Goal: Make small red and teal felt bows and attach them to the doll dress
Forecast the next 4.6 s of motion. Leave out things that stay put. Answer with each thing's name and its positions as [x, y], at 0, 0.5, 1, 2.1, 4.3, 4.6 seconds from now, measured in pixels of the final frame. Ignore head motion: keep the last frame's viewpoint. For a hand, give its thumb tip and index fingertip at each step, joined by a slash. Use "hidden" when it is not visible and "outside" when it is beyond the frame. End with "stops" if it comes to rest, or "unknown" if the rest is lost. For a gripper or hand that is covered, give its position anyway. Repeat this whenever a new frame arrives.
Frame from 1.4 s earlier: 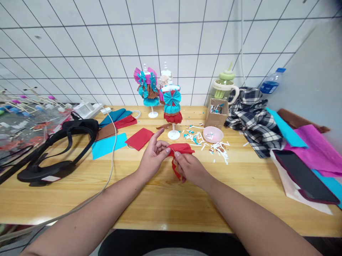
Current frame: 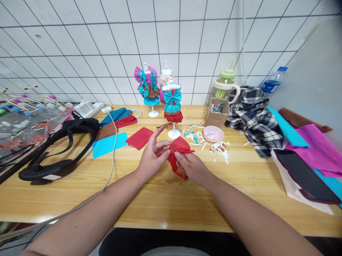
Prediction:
long red paper rectangle: [175, 163] [173, 164] [174, 165] [173, 167] [166, 164] [166, 164]
small red paper piece: [181, 145] [179, 142] [180, 145] [179, 143] [156, 129] [156, 129]
left hand: [173, 150]/[162, 128] [172, 150]/[161, 128] [174, 153]/[165, 129] [173, 154]/[164, 128] [132, 145]/[131, 143] [139, 145]/[134, 145]
right hand: [176, 152]/[171, 162] [175, 152]/[176, 164] [176, 153]/[172, 161] [176, 153]/[173, 161] [187, 159]/[187, 153] [186, 157]/[187, 153]

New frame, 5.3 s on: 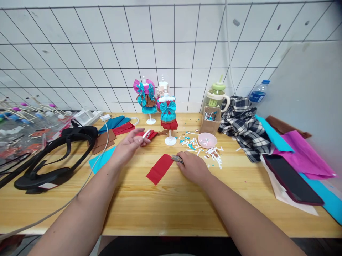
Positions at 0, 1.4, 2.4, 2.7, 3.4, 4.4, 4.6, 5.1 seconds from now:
thin white tape roll: [146, 135] [164, 154] [154, 144] [143, 145] stops
left hand: [144, 138]/[144, 130] [171, 165]/[175, 160] [152, 144]/[153, 149] [151, 148]/[149, 139] [168, 158]/[167, 160] [170, 157]/[174, 157] [167, 155]/[175, 153] [173, 159]/[175, 158]
right hand: [180, 162]/[178, 158] [173, 162]/[171, 155] [178, 157]/[176, 159] [179, 157]/[178, 159] [178, 156]/[179, 159] [185, 152]/[183, 143] [178, 155]/[176, 154] [175, 157]/[173, 158]

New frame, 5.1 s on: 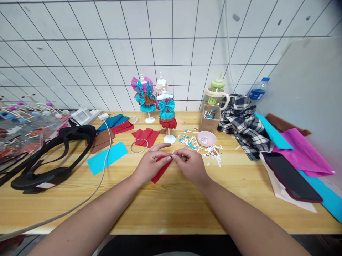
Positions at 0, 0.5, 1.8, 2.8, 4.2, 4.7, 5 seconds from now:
left hand: [172, 158]/[174, 156] [165, 155]/[170, 157] [170, 158]/[172, 161] [170, 159]/[172, 162] [170, 160]/[171, 163] [173, 159]/[173, 159] [168, 157]/[170, 158]
right hand: [174, 156]/[172, 156] [171, 161]/[164, 156] [173, 159]/[171, 159] [173, 159]/[172, 159] [173, 159]/[171, 158] [174, 157]/[172, 157] [172, 158]/[168, 157]

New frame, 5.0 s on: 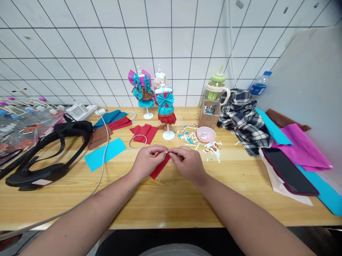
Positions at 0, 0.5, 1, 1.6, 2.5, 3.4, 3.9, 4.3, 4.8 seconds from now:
right hand: [171, 154]/[167, 153] [171, 156]/[168, 154] [172, 154]/[170, 154] [173, 155]/[172, 155] [171, 155]/[172, 156] [171, 153]/[172, 155] [170, 155]/[171, 157] [168, 156]/[170, 157] [172, 151]/[174, 153]

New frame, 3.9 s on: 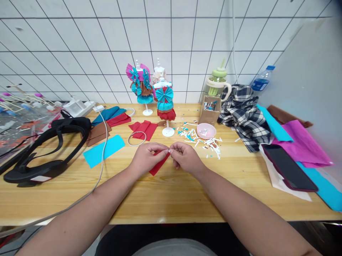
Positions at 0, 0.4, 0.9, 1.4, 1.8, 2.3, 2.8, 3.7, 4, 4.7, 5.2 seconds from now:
long red paper rectangle: [159, 164] [159, 164] [159, 164] [159, 164] [159, 164] [159, 164] [159, 164] [163, 150] [158, 160] [165, 153] [165, 150]
metal thread snips: hidden hidden hidden [180, 150] [180, 150] [180, 150] [180, 150] [181, 149] [182, 145] [186, 145] [186, 145]
short white tape strip: [170, 151] [169, 151] [169, 148] [174, 142] [190, 124] [191, 125] hidden hidden hidden hidden hidden
left hand: [169, 152]/[170, 152] [166, 151]/[169, 153] [165, 147]/[165, 148] [156, 140]/[154, 141] [157, 140]/[155, 141] [159, 142]/[156, 143] [165, 146]/[161, 149] [176, 169]/[179, 162] [158, 158]/[165, 151] [167, 169]/[166, 166] [166, 164]/[166, 166]
right hand: [169, 152]/[170, 153] [167, 153]/[169, 153] [171, 148]/[173, 149] [180, 143]/[181, 145] [190, 140]/[190, 128] [194, 133]/[191, 127] [172, 147]/[170, 148] [191, 152]/[188, 151] [196, 149]/[189, 147] [171, 165]/[171, 162] [170, 163]/[171, 164]

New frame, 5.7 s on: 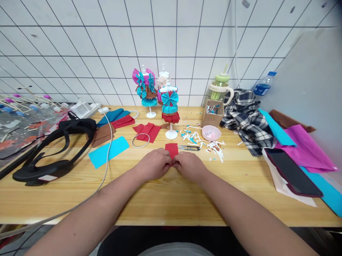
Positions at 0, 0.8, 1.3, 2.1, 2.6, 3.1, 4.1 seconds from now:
long red paper rectangle: [172, 152] [170, 153] [171, 154] [172, 156] [172, 158] [172, 159] [172, 162]

